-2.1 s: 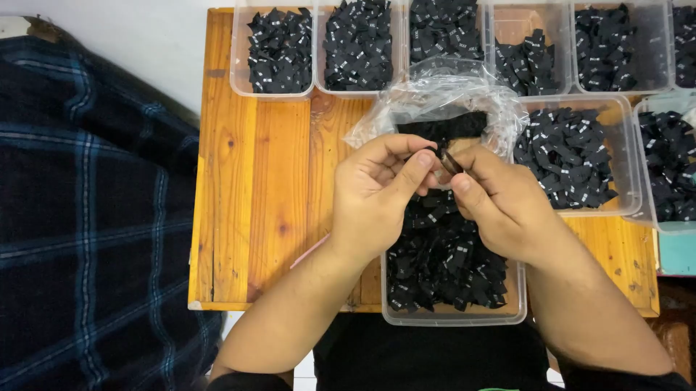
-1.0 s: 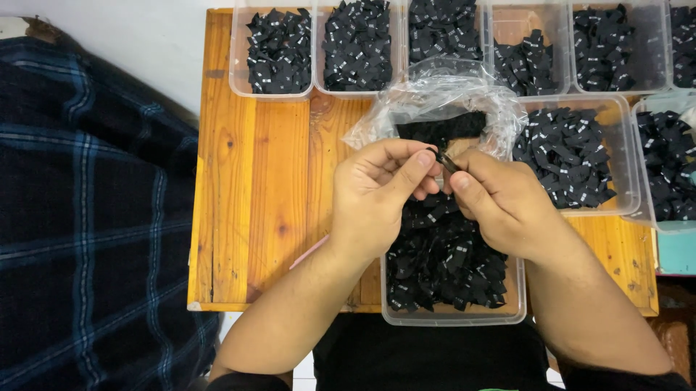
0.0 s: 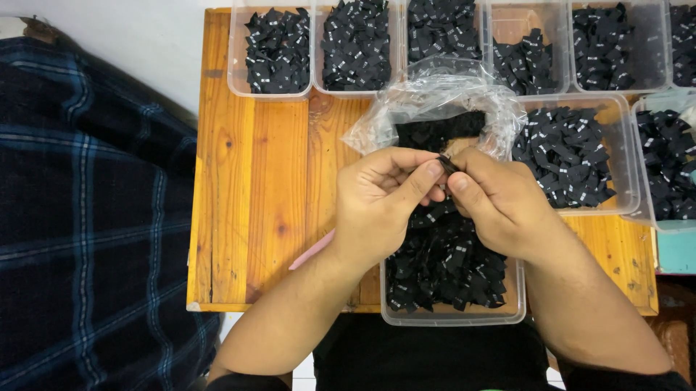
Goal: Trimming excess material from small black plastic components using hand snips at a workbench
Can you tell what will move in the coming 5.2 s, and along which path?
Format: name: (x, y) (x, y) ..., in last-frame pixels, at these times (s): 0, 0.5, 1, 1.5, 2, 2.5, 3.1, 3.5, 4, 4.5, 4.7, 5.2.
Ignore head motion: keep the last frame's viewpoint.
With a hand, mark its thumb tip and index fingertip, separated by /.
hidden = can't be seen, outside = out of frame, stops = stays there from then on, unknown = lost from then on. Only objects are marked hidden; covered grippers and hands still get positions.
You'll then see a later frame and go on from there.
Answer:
black thread snips: (450, 167) (451, 167) (451, 168) (451, 166) (450, 167) (451, 165) (450, 168) (456, 163) (468, 160) (469, 161) (482, 159) (489, 153)
small black fabric label: (440, 159) (440, 160) (441, 161) (439, 160) (440, 160) (440, 159) (439, 161) (439, 158) (415, 138) (416, 149) (422, 152) (442, 168)
left hand: (438, 163)/(439, 157) (438, 164)/(440, 157) (438, 166)/(440, 158) (435, 164)/(439, 155) (436, 166)/(440, 159) (435, 164)/(437, 155) (437, 168)/(440, 158) (434, 163)/(437, 150) (408, 147)/(416, 123) (391, 157)/(422, 129) (393, 157)/(428, 131) (411, 162)/(442, 130)
right hand: (454, 172)/(450, 194) (455, 170)/(446, 191) (456, 172)/(450, 192) (455, 169)/(444, 191) (455, 173)/(446, 192) (457, 167)/(446, 188) (456, 173)/(448, 189) (463, 166)/(450, 188) (463, 167)/(474, 150) (459, 166)/(457, 138) (447, 178)/(457, 124) (454, 161)/(450, 152)

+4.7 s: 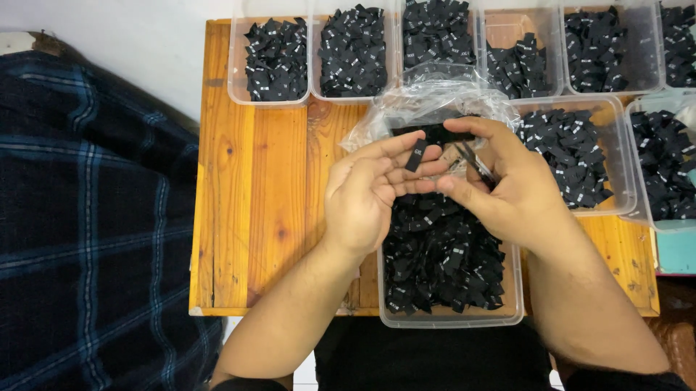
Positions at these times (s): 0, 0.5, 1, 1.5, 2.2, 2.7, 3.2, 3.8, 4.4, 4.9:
black thread snips: (474, 162) (481, 155) (575, 109) outside (657, 82) (514, 189) (526, 183) (538, 161) (510, 168) (502, 177)
small black fabric label: (415, 155) (435, 170) (509, 119) outside hidden hidden hidden hidden hidden hidden
small black fabric label: hidden hidden hidden hidden hidden hidden hidden (469, 172) (452, 158) (447, 164)
left hand: (387, 161)/(421, 135) (404, 165)/(434, 134) (427, 164)/(433, 197) (452, 194)/(442, 209) (433, 207)/(441, 207) (406, 205)/(426, 207) (418, 198)/(411, 214) (463, 169)/(480, 172) (451, 162)/(443, 107) (449, 162)/(439, 114)
right hand: (440, 180)/(449, 127) (447, 164)/(443, 155) (525, 118)/(532, 118) outside (615, 89)/(589, 99) (482, 195)/(471, 181) (487, 178)/(474, 171) (490, 170)/(477, 172) (460, 177)/(464, 165) (449, 184)/(453, 177)

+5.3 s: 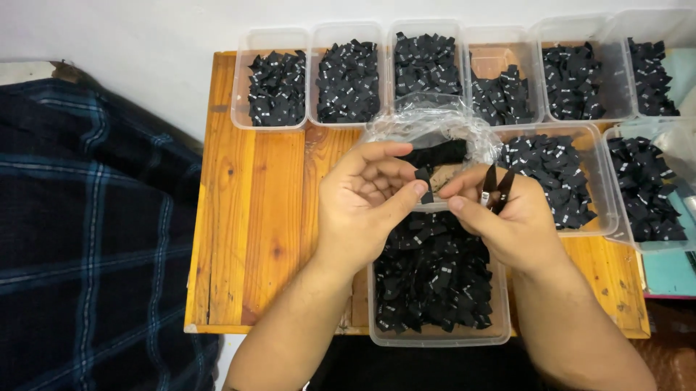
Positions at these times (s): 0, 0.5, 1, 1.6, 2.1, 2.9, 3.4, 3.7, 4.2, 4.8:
black thread snips: (496, 191) (486, 195) (493, 192) (500, 188) (460, 193) (444, 196) stops
small black fabric label: (424, 185) (429, 190) (446, 199) (443, 191) (426, 173) (428, 187) (434, 194) stops
left hand: (420, 183)/(406, 146) (429, 185)/(425, 160) (440, 200)/(441, 190) (435, 193)/(434, 183) (424, 182)/(419, 159) (423, 188)/(428, 181) (432, 192)/(434, 193) (432, 192)/(434, 192) (430, 193)/(432, 194) (426, 195)/(429, 199)
right hand: (450, 199)/(447, 190) (440, 203)/(442, 194) (450, 201)/(449, 195) (451, 197)/(452, 188) (478, 185)/(437, 181) (452, 199)/(434, 197) (453, 204)/(441, 217) stops

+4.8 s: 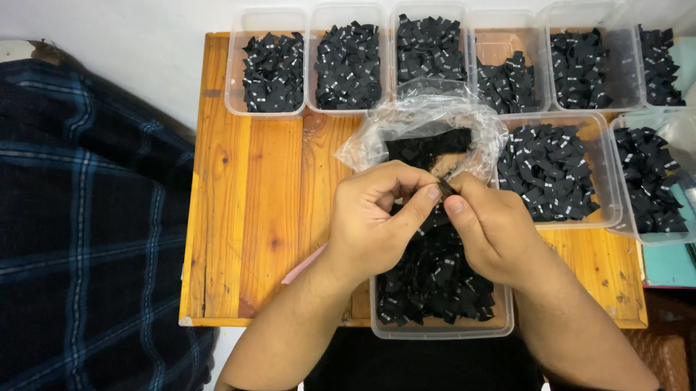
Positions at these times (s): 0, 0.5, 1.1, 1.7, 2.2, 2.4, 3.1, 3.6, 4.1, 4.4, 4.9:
black thread snips: (447, 189) (443, 188) (445, 174) (458, 179) (461, 180) (463, 178) (481, 180) (489, 181) (492, 179) (492, 181) (515, 165)
small black fabric label: (438, 186) (434, 183) (431, 175) (432, 170) (429, 169) (430, 169) (428, 176) (436, 181) (444, 190) (445, 192) (455, 181)
left hand: (435, 186)/(438, 190) (431, 183)/(435, 190) (427, 173)/(433, 174) (429, 172)/(431, 159) (422, 167)/(423, 155) (422, 169)/(423, 158) (430, 183)/(430, 151) (434, 185)/(432, 142) (440, 195)/(437, 143) (444, 196)/(441, 148) (452, 204)/(449, 163)
right hand: (455, 194)/(445, 212) (453, 194)/(447, 211) (458, 175)/(448, 209) (448, 185)/(454, 157) (445, 184)/(458, 164) (449, 184)/(462, 155) (449, 186)/(449, 181) (454, 185)/(451, 178) (453, 191)/(453, 184) (452, 193)/(454, 187) (472, 172)/(471, 168)

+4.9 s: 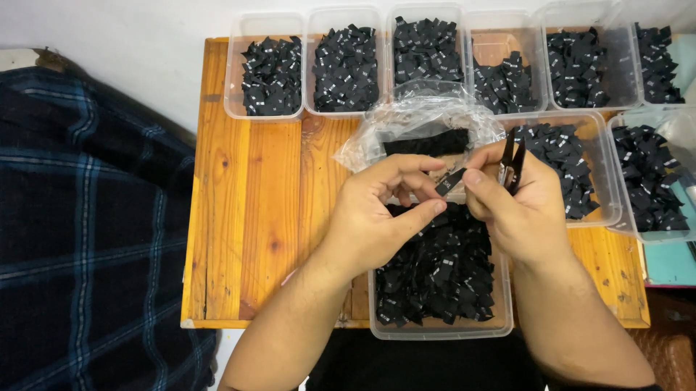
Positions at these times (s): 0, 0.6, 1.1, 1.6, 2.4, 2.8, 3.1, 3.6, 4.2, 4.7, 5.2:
black thread snips: (510, 165) (517, 162) (494, 171) (491, 173) (488, 174) (492, 174) (494, 178) (490, 177) (444, 186) (439, 191) (439, 190)
small black fabric label: (450, 181) (458, 171) (445, 181) (436, 174) (430, 171) (438, 179) (444, 186) (445, 193) (428, 180) stops
left hand: (446, 204)/(443, 164) (427, 183)/(432, 155) (443, 186)/(441, 172) (429, 179)/(428, 175) (425, 177)/(425, 175) (432, 181)/(434, 174) (438, 187)/(440, 178) (439, 193)/(441, 188) (421, 182)/(425, 177) stops
right hand: (467, 172)/(466, 168) (478, 170)/(475, 164) (455, 182)/(449, 178) (448, 186)/(448, 183) (450, 183)/(450, 177) (452, 182)/(452, 171) (454, 184)/(455, 177) (452, 188)/(453, 186) (454, 191)/(436, 210) (446, 198)/(439, 214) (447, 196)/(440, 212)

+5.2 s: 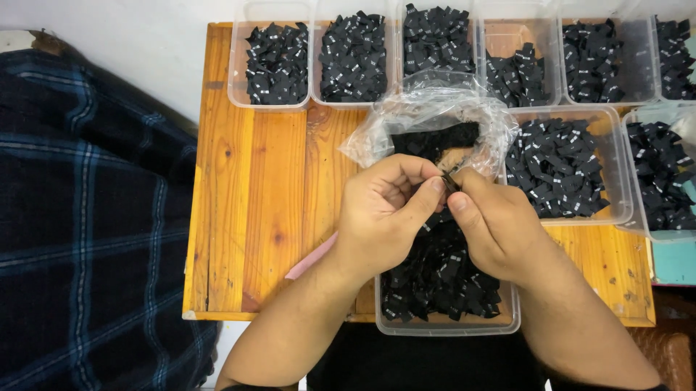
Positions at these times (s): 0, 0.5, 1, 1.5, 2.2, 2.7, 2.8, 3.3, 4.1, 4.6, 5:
black thread snips: (451, 185) (452, 184) (451, 184) (450, 185) (445, 180) (445, 176) (453, 168) (467, 171) (490, 173) (489, 168) (539, 151)
small black fabric label: (444, 179) (444, 179) (443, 179) (441, 181) (438, 175) (439, 173) (441, 170) (425, 156) (433, 172) (459, 182) hidden
left hand: (438, 179)/(442, 174) (438, 181)/(441, 176) (438, 182)/(442, 177) (438, 183)/(443, 180) (433, 178)/(437, 175) (436, 173)/(440, 172) (437, 172)/(441, 169) (414, 162)/(422, 147) (410, 174)/(436, 153) (449, 197)/(448, 123) (438, 181)/(435, 141)
right hand: (459, 191)/(451, 208) (461, 191)/(451, 208) (459, 192)/(451, 210) (458, 195)/(452, 209) (456, 190)/(452, 206) (455, 180)/(451, 203) (458, 172)/(449, 191) (466, 178)/(473, 153) (454, 176)/(458, 156) (455, 179)/(458, 169) (496, 156)/(502, 158)

